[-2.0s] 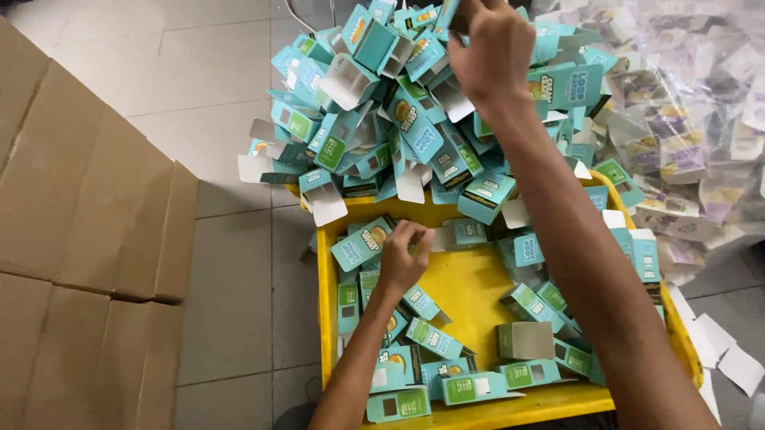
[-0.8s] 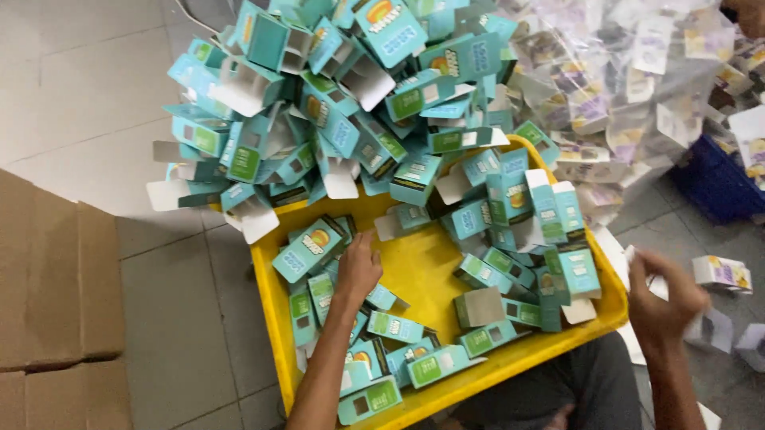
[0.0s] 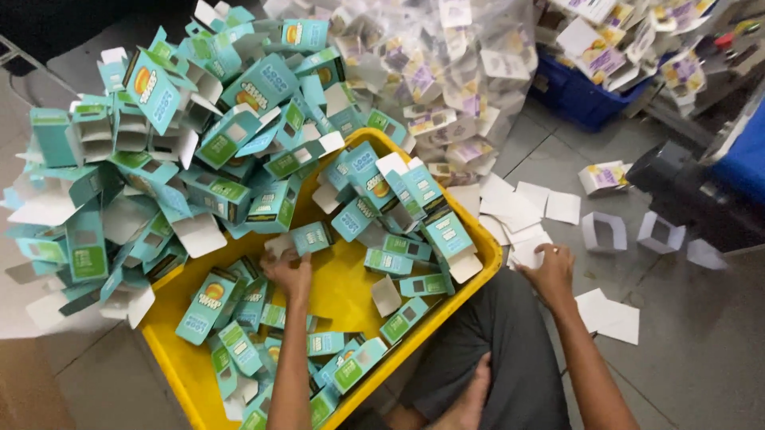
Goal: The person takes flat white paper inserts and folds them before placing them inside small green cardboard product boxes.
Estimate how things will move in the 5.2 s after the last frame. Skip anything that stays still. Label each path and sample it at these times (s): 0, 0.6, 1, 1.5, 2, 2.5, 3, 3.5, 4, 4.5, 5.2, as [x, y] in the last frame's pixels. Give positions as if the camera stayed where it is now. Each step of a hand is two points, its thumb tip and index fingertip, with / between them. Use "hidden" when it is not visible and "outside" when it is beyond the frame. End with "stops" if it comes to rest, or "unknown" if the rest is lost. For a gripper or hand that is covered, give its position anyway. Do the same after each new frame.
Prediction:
teal cream cracker box: [306, 240] [307, 301] [286, 315] [237, 332] stops
white paper insert: [528, 247] [515, 257] [524, 254] [337, 239] [256, 289] [270, 280] [273, 282] [261, 264] [261, 268] [253, 273] [263, 271]
left hand: [309, 254]/[300, 256] [311, 300]/[290, 279] [283, 308]/[285, 267] [285, 297]/[283, 276] [259, 292]/[256, 307] [271, 295]/[271, 290] [266, 292]/[264, 281] [259, 286]/[244, 269] [249, 290]/[231, 268] [251, 290]/[237, 271] [250, 291]/[255, 274]
right hand: [519, 267]/[537, 252] [518, 265]/[530, 250] [540, 252]/[546, 248] [358, 233]/[357, 223] [271, 290]/[239, 280] [274, 278]/[260, 263] [283, 274]/[283, 273] [267, 270]/[272, 259] [256, 278]/[261, 270] [261, 280]/[255, 270] [261, 275]/[262, 264]

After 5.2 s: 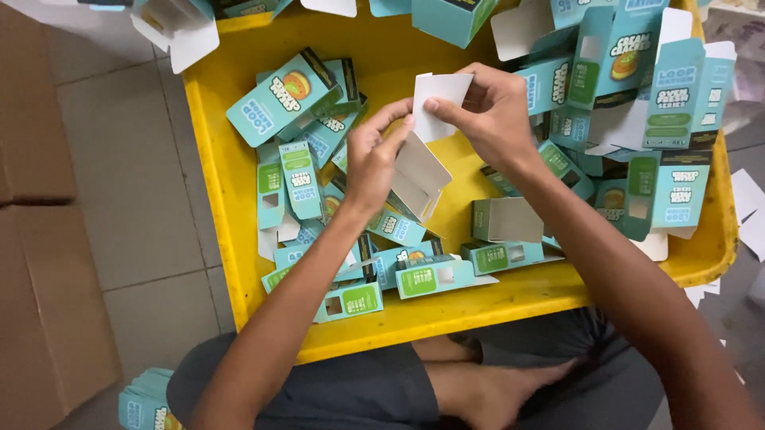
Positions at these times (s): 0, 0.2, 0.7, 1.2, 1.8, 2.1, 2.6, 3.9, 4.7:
teal cream cracker box: [412, 179] [403, 169] [395, 184] [405, 220] [412, 152] [415, 127] [417, 118] [427, 126] [430, 118]
white paper insert: [439, 105] [454, 101] [478, 94] [475, 98] [457, 96] [458, 84] [450, 102] hidden hidden
left hand: [409, 123]/[422, 104] [370, 94]/[414, 95] [362, 87]/[406, 137] [440, 157]/[435, 189] [410, 169]/[394, 129] [424, 154]/[404, 105] [412, 144]/[406, 97] [416, 151]/[423, 112] [410, 143]/[418, 115]
right hand: [430, 109]/[439, 93] [447, 101]/[452, 89] [477, 69]/[453, 73] [494, 48]/[446, 79] [456, 86]/[461, 67] [451, 87]/[469, 57] [462, 79]/[474, 85] [434, 132]/[438, 131] [425, 146]/[429, 155]

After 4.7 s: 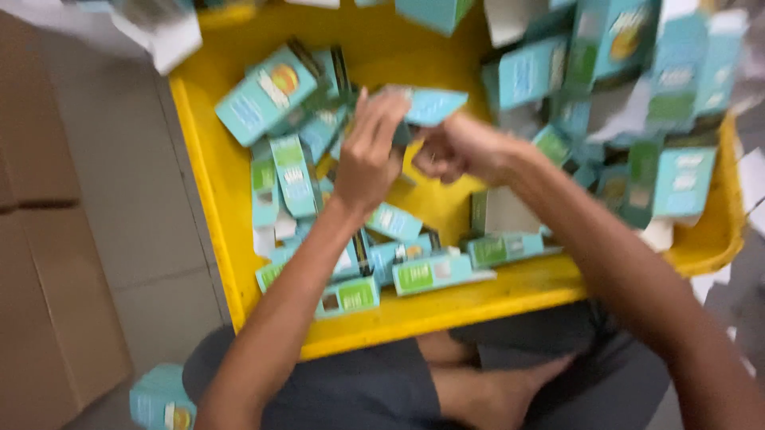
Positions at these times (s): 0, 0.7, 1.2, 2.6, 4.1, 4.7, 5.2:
teal cream cracker box: [418, 110] [459, 38] hidden hidden hidden hidden hidden
teal cream cracker box: [396, 181] [396, 181] [396, 181] [411, 154] [410, 215] [410, 184] [410, 184]
white paper insert: hidden hidden hidden hidden outside [439, 111] [442, 123]
left hand: [404, 134]/[410, 104] [433, 111]/[382, 58] [420, 110]/[387, 71] [392, 170]/[406, 146] [437, 173]/[438, 179] [433, 128]/[415, 160] [429, 144]/[414, 167]
right hand: [419, 137]/[424, 145] [432, 75]/[479, 98] outside [705, 281]/[740, 288] outside [428, 135]/[432, 87] [437, 139]/[439, 104]

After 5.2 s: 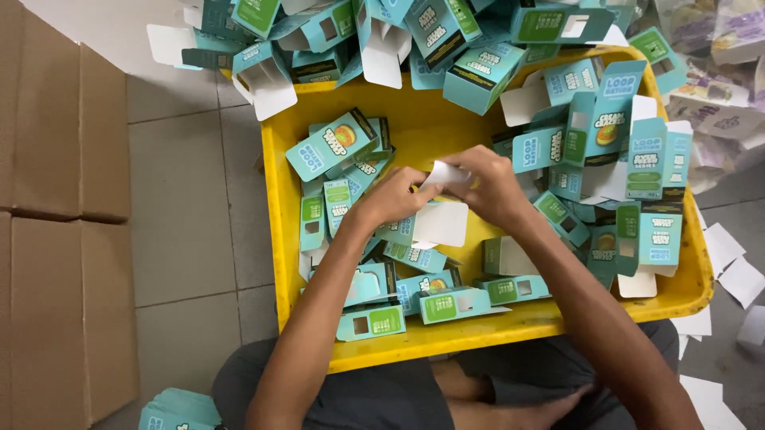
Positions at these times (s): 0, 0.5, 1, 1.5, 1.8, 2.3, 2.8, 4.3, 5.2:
teal cream cracker box: [414, 226] [414, 226] [414, 226] [414, 226] [414, 226] [414, 226] [425, 213] [435, 156] [447, 155]
white paper insert: [446, 176] [436, 176] [441, 158] [435, 156] [432, 160] [433, 165] [438, 165] hidden hidden
left hand: [436, 190]/[422, 209] [425, 181]/[432, 176] [431, 185]/[422, 175] [433, 180]/[434, 153] [435, 184]/[437, 157] [430, 188]/[437, 181] [425, 185]/[419, 181] [420, 175]/[434, 146] [425, 170]/[449, 152]
right hand: [441, 189]/[444, 161] [445, 175]/[444, 158] [452, 145]/[451, 146] [440, 163]/[442, 145] [434, 172]/[435, 153] [434, 169]/[437, 147] [426, 176]/[440, 136] [450, 165]/[452, 155] [465, 187]/[452, 194]

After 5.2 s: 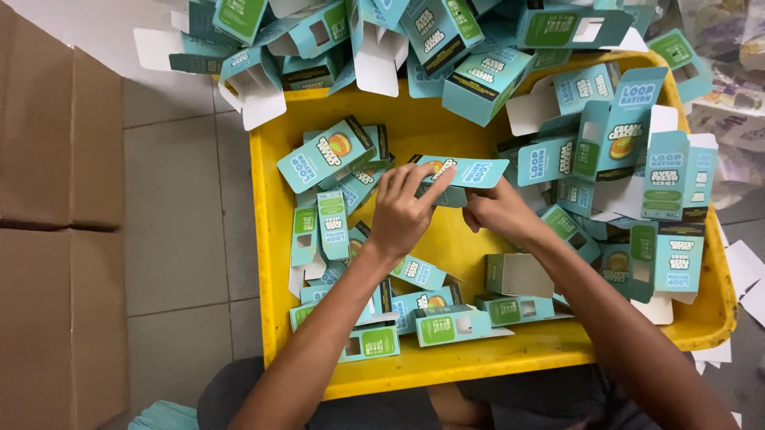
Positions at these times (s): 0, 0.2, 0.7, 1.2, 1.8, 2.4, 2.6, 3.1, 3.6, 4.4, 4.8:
teal cream cracker box: [454, 177] [454, 174] [518, 160] hidden hidden hidden hidden hidden hidden hidden hidden
teal cream cracker box: [418, 272] [418, 272] [418, 272] [418, 272] [433, 284] [466, 232] [469, 234] [464, 250] stops
white paper insert: hidden hidden hidden hidden hidden outside [758, 240] [455, 177] [453, 181] [454, 172] [449, 179]
left hand: [431, 185]/[456, 168] [428, 182]/[450, 165] [463, 200]/[459, 158] [449, 195]/[437, 158] [442, 281]/[435, 247] [434, 248]/[438, 205] [427, 224]/[427, 220] [461, 210]/[418, 242] [449, 202]/[419, 226] [424, 198]/[423, 206] [437, 199]/[430, 174]
right hand: [472, 205]/[459, 213] [466, 203]/[452, 184] [466, 189]/[490, 174] outside [707, 332]/[738, 323] outside [764, 252]/[764, 255] [467, 182]/[471, 142] [453, 189]/[457, 154] [455, 181]/[464, 163] [445, 191]/[463, 175]

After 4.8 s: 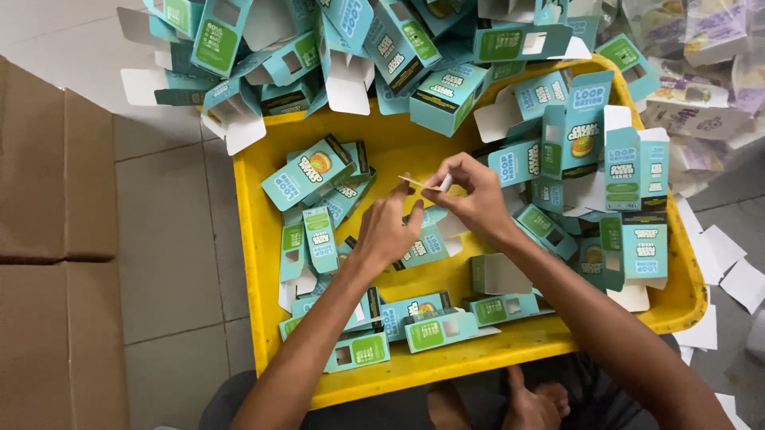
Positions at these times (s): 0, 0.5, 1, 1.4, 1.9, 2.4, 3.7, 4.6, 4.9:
teal cream cracker box: [424, 241] [424, 241] [424, 241] [424, 241] [429, 254] [402, 229] [406, 214] [423, 198] [423, 199]
white paper insert: [427, 184] [430, 187] [439, 187] [436, 188] [441, 199] [466, 160] [438, 191] [428, 197] [414, 204]
left hand: [417, 205]/[410, 181] [417, 211]/[421, 180] [414, 223]/[428, 213] [415, 220]/[426, 211] [422, 222]/[422, 228] [376, 172]/[391, 205] [426, 226]/[395, 221] [407, 222]/[402, 195] [411, 225]/[399, 196]
right hand: [424, 196]/[439, 180] [426, 204]/[427, 197] [432, 199]/[442, 198] [428, 200]/[440, 200] [436, 212]/[442, 205] [457, 156]/[454, 155] [436, 199]/[436, 176] [425, 215]/[418, 189] [420, 207]/[415, 194]

